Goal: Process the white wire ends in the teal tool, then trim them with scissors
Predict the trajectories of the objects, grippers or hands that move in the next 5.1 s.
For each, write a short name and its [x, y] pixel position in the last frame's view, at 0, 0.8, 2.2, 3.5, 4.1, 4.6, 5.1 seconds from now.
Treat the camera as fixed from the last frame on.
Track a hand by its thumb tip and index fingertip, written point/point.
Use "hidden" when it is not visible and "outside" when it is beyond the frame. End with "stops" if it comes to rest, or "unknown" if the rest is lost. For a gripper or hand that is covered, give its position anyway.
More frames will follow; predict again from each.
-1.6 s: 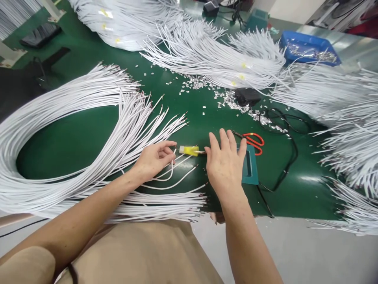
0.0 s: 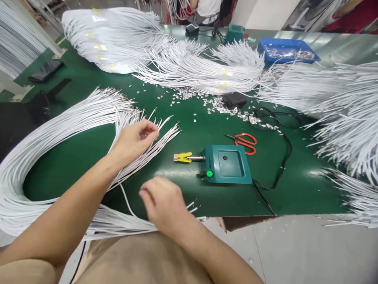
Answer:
red-handled scissors: [245, 143] [245, 143] [245, 143] [245, 143] [245, 143] [243, 140] [175, 179]
white wire: [157, 130] [156, 174] [171, 170] [160, 170] [160, 170] [154, 168] [149, 167]
left hand: [158, 134]/[159, 132] [158, 174]/[165, 163] [173, 164]/[174, 155] [161, 166]/[166, 156] [162, 162]/[164, 151] [157, 161]/[157, 149] [152, 158]/[151, 149]
right hand: [144, 192]/[143, 197] [164, 166]/[161, 172] [188, 157]/[186, 151] [168, 157]/[167, 161] [192, 143]/[189, 143] [247, 146]/[246, 144] [168, 178]/[179, 176]

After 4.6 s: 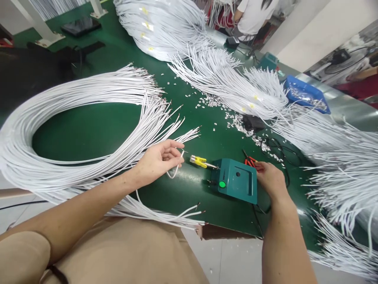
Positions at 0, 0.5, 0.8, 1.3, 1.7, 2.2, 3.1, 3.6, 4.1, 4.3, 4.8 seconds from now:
red-handled scissors: [252, 163] [199, 183] [192, 178] [191, 177] [191, 176] [192, 174] [259, 170] stops
white wire: [178, 166] [175, 164] [173, 162] [173, 162] [174, 163] [176, 163] [179, 174] [168, 209] hidden hidden hidden
white wire: hidden hidden hidden hidden hidden hidden hidden hidden [201, 144] [205, 164] [197, 174]
white wire: hidden hidden hidden hidden hidden hidden hidden hidden hidden [187, 156] [181, 164]
left hand: [184, 160]/[184, 149] [181, 156]/[180, 147] [177, 156]/[177, 146] [176, 158]/[179, 147] [177, 158]/[180, 148] [179, 158]/[181, 148] [184, 177]/[183, 178] [186, 141]/[184, 137] [195, 146]/[190, 142] [195, 164]/[187, 161] [193, 172]/[195, 157]
right hand: [254, 169]/[254, 167] [193, 180]/[203, 182] [189, 175]/[195, 179] [187, 174]/[193, 176] [188, 172]/[193, 173] [195, 169]/[199, 177] [187, 172]/[182, 174] [175, 225]/[174, 233] [186, 197]/[186, 204] [201, 163]/[199, 160] [197, 167]/[191, 171]

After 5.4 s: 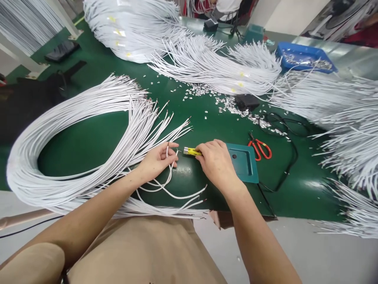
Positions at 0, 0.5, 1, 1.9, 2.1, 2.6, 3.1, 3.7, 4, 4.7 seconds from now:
white wire: [173, 162] [176, 160] [174, 160] [178, 198] [178, 198] hidden hidden hidden hidden hidden
white wire: [167, 152] [173, 151] [168, 150] [166, 160] [169, 165] [176, 164] [177, 163] [175, 165] [169, 156] [140, 194]
left hand: [179, 156]/[179, 147] [183, 155]/[184, 147] [179, 155]/[178, 145] [170, 160]/[167, 138] [173, 164]/[173, 144] [182, 158]/[184, 147] [184, 154]/[183, 145] [182, 156]/[183, 149] [175, 155]/[176, 143] [136, 128]/[128, 118]
right hand: [198, 154]/[197, 153] [198, 154]/[199, 153] [213, 145]/[216, 136] [179, 170]/[175, 172] [174, 154]/[171, 155] [199, 152]/[197, 150] [201, 153]/[198, 153] [210, 147]/[214, 136] [169, 168]/[171, 166] [148, 204]/[147, 205]

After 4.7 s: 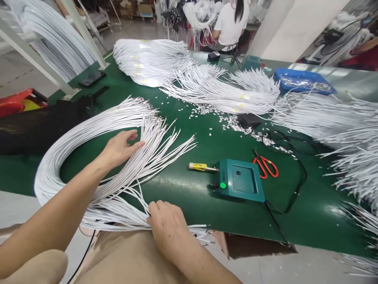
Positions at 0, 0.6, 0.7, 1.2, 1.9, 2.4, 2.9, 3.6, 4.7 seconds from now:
looped bundle of white wires: [97, 158] [96, 157] [96, 157] [100, 151] [105, 151] stops
white wire: hidden hidden hidden hidden hidden [181, 133] [186, 136] [185, 187] [184, 173]
left hand: [146, 143]/[140, 134] [139, 162]/[143, 155] [137, 161]/[141, 155] [134, 158]/[140, 155] [137, 154]/[132, 142] [185, 141]/[182, 142] [185, 143]/[182, 142] [181, 188]/[184, 188] [189, 173]/[190, 163]
right hand: [152, 219]/[151, 220] [156, 210]/[155, 214] [157, 209]/[155, 213] [156, 202]/[155, 206] [157, 202]/[155, 206] [157, 203]/[155, 207] [158, 204]/[156, 207] [195, 183]/[185, 189] [202, 168]/[201, 167]

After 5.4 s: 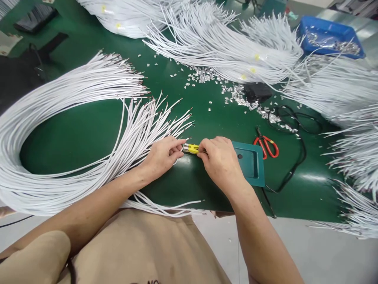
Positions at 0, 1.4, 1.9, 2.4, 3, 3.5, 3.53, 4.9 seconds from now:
looped bundle of white wires: [74, 136] [74, 136] [71, 141] [61, 138] [63, 136] [63, 137] [63, 136] [72, 141]
white wire: [178, 151] [163, 164] [165, 187] [165, 194] [168, 173] hidden hidden hidden
white wire: hidden hidden hidden hidden hidden [163, 131] [161, 131] [172, 158]
left hand: [183, 152]/[188, 142] [166, 166]/[169, 145] [130, 131]/[124, 119] [137, 141]/[139, 132] [141, 150]/[141, 138] [140, 150]/[141, 139] [140, 150]/[141, 139] [176, 150]/[179, 140]
right hand: [202, 150]/[201, 152] [169, 160]/[170, 163] [179, 196]/[176, 199] [169, 209]/[170, 213] [173, 177]/[169, 171] [157, 132]/[159, 134] [156, 132]/[160, 132] [169, 162]/[174, 158]

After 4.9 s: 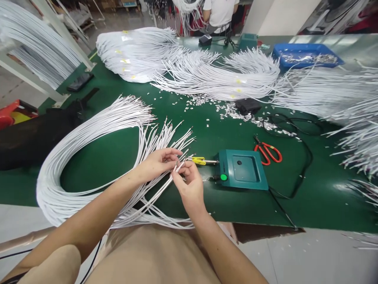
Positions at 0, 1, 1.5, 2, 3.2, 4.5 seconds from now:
white wire: [177, 168] [175, 188] [177, 169] [182, 165] [181, 163] [195, 195]
left hand: [180, 161]/[182, 154] [177, 173]/[180, 157] [178, 177]/[182, 162] [187, 172]/[191, 160] [185, 165]/[185, 156] [198, 198]/[194, 195]
right hand: [174, 171]/[179, 168] [179, 195]/[179, 201] [178, 169]/[178, 170] [203, 161]/[202, 162] [217, 157]/[218, 145] [210, 232]/[212, 240]

